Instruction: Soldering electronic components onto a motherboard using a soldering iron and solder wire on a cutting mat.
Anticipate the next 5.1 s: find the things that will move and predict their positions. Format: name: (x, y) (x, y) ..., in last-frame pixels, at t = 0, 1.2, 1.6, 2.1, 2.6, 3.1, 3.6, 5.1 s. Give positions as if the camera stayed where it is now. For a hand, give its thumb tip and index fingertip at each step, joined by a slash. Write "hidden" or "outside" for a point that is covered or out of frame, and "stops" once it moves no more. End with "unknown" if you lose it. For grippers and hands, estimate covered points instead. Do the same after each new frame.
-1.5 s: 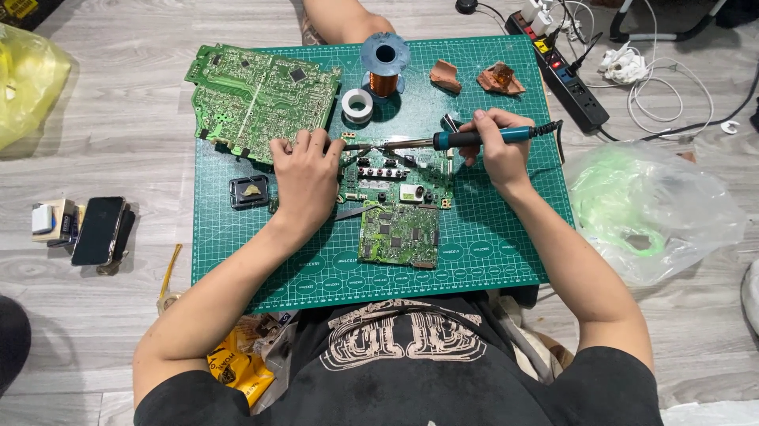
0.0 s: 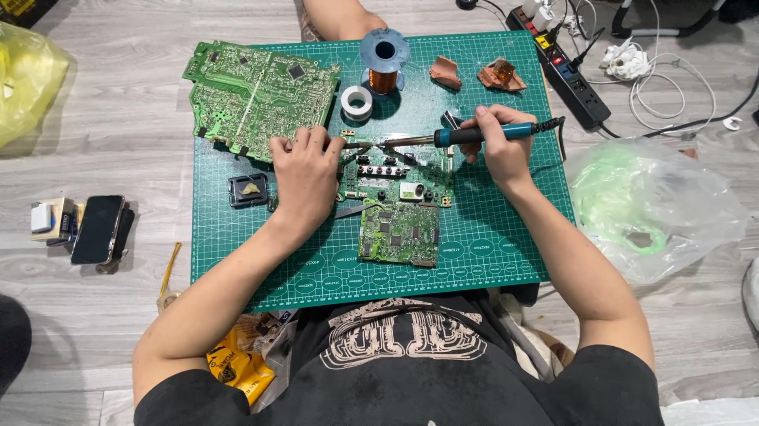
teal soldering iron: (466, 136) (466, 136) (470, 134) (479, 128) stops
left hand: (318, 148)/(340, 142) (317, 150)/(340, 144) (318, 155)/(338, 142) (325, 158)/(346, 142) (326, 157)/(347, 143) (329, 159)/(345, 146) (331, 158)/(345, 147) (335, 157)/(345, 147)
right hand: (480, 107)/(461, 127) (481, 107)/(463, 127) (484, 105)/(466, 126) (507, 100)/(480, 119) stops

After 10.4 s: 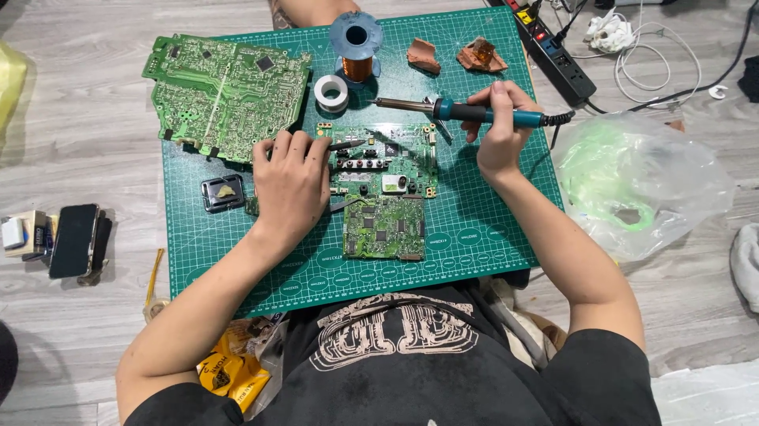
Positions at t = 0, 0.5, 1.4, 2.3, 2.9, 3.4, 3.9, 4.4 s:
teal soldering iron: (466, 112) (468, 111) (452, 125) (449, 125) stops
black tweezers: (337, 146) (336, 145) (326, 145) (326, 146) (324, 145) stops
left hand: (325, 147)/(328, 140) (323, 147)/(327, 139) (307, 154)/(316, 145) (306, 156)/(314, 145) (305, 157)/(313, 146) stops
right hand: (498, 83)/(469, 104) (502, 82)/(473, 103) (477, 92)/(458, 119) (471, 91)/(454, 117) (465, 92)/(448, 118) stops

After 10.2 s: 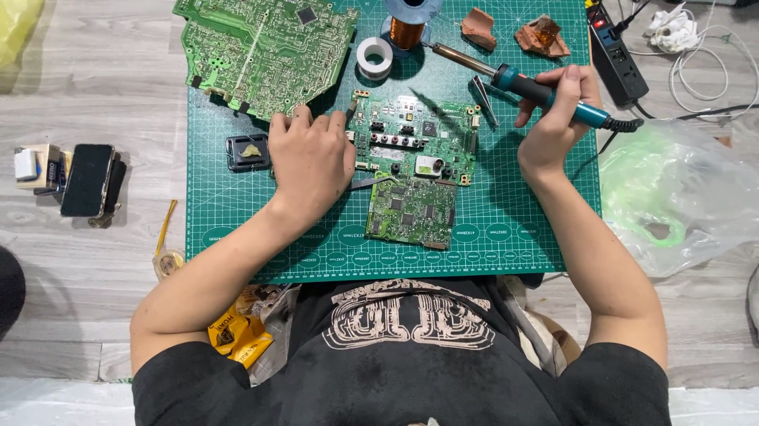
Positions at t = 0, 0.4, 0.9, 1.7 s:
teal soldering iron: (525, 88) (525, 88) (543, 84) (623, 137)
black tweezers: (349, 115) (347, 114) (341, 110) (332, 140)
left hand: (342, 136)/(334, 122) (340, 138)/(334, 125) (355, 128)/(336, 141) (287, 341)/(279, 332)
right hand: (571, 75)/(544, 84) (572, 74)/(545, 83) (610, 71)/(555, 57) (598, 173)/(610, 165)

